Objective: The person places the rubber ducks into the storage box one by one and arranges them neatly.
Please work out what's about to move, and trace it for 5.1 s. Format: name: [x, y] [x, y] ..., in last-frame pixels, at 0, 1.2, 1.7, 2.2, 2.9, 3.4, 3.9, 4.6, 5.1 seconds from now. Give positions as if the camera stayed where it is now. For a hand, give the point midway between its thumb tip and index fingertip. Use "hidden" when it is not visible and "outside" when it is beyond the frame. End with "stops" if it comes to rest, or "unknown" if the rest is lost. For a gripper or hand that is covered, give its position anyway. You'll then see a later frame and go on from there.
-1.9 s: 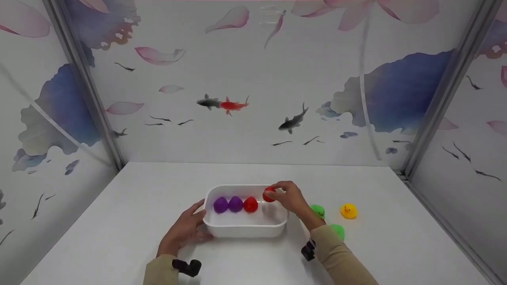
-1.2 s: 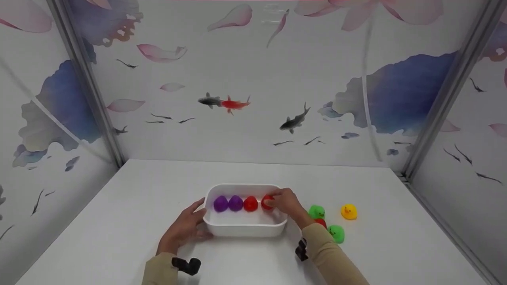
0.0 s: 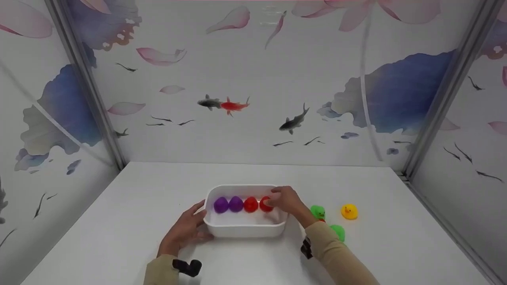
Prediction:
yellow rubber duck: [349, 212] [349, 212] [349, 212] [349, 212] [349, 211] [348, 209] [338, 197] [321, 193] [306, 196]
right hand: [272, 197] [330, 178] [350, 186] [350, 199] [351, 207] [351, 203] [340, 194] [323, 189] [309, 192]

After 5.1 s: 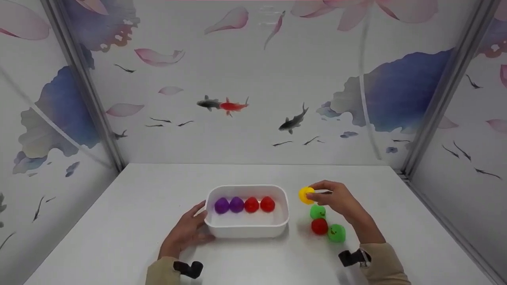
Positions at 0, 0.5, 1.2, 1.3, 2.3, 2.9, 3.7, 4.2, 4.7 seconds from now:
yellow rubber duck: [307, 196] [289, 191] [246, 202] [237, 202] [223, 214] [219, 218] stops
right hand: [310, 192] [292, 189] [249, 198] [240, 199] [224, 213] [222, 217] [240, 206] [283, 202] [313, 194]

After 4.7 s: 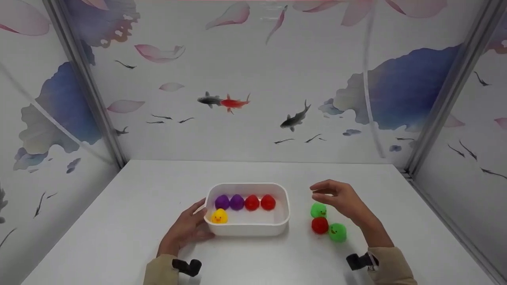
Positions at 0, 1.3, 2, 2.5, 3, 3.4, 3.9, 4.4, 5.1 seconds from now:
green rubber duck: [318, 211] [318, 211] [318, 209] [315, 199] [300, 193] [281, 190] [263, 191] [248, 199] [238, 214]
right hand: [314, 193] [324, 209] [323, 207] [317, 199] [301, 190] [283, 187] [264, 190] [249, 197] [238, 211]

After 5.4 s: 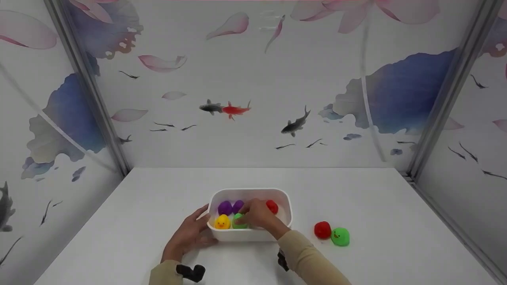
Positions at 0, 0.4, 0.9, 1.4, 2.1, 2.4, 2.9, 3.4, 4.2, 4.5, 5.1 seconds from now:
red rubber duck: [322, 230] [322, 230] [322, 230] [322, 230] [322, 230] [322, 230] [322, 230] [322, 230] [321, 230] [320, 226] [313, 213]
right hand: [240, 219] [241, 218] [253, 208] [283, 207] [314, 205] [319, 207] [322, 217] [324, 221] [325, 227] [323, 224] [316, 211]

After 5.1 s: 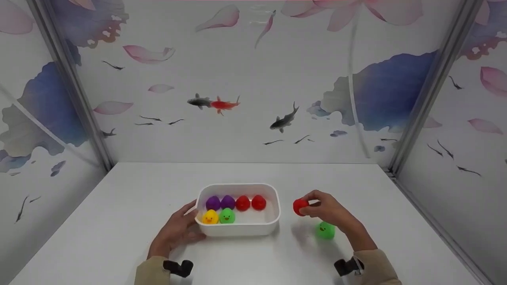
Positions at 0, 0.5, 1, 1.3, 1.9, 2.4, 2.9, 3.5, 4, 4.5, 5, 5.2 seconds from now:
red rubber duck: [301, 207] [283, 202] [265, 193] [257, 195] [246, 205] [245, 215] stops
right hand: [304, 205] [286, 200] [267, 192] [258, 194] [249, 204] [247, 212] [245, 214] [249, 208] [273, 200] [304, 203] [318, 203] [321, 208]

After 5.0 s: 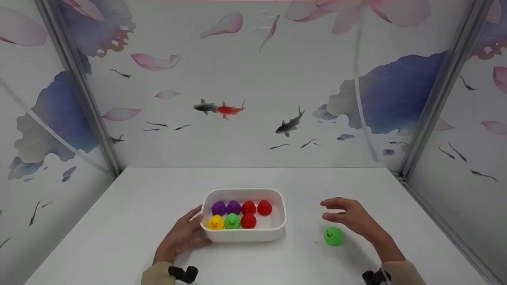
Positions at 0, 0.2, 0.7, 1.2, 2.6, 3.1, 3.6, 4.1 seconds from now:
green rubber duck: [333, 236] [333, 236] [333, 236] [334, 236] [310, 213] [283, 196] [268, 205] [270, 211]
right hand: [324, 209] [327, 213] [335, 222] [333, 229] [311, 209] [285, 193] [272, 202] [273, 208]

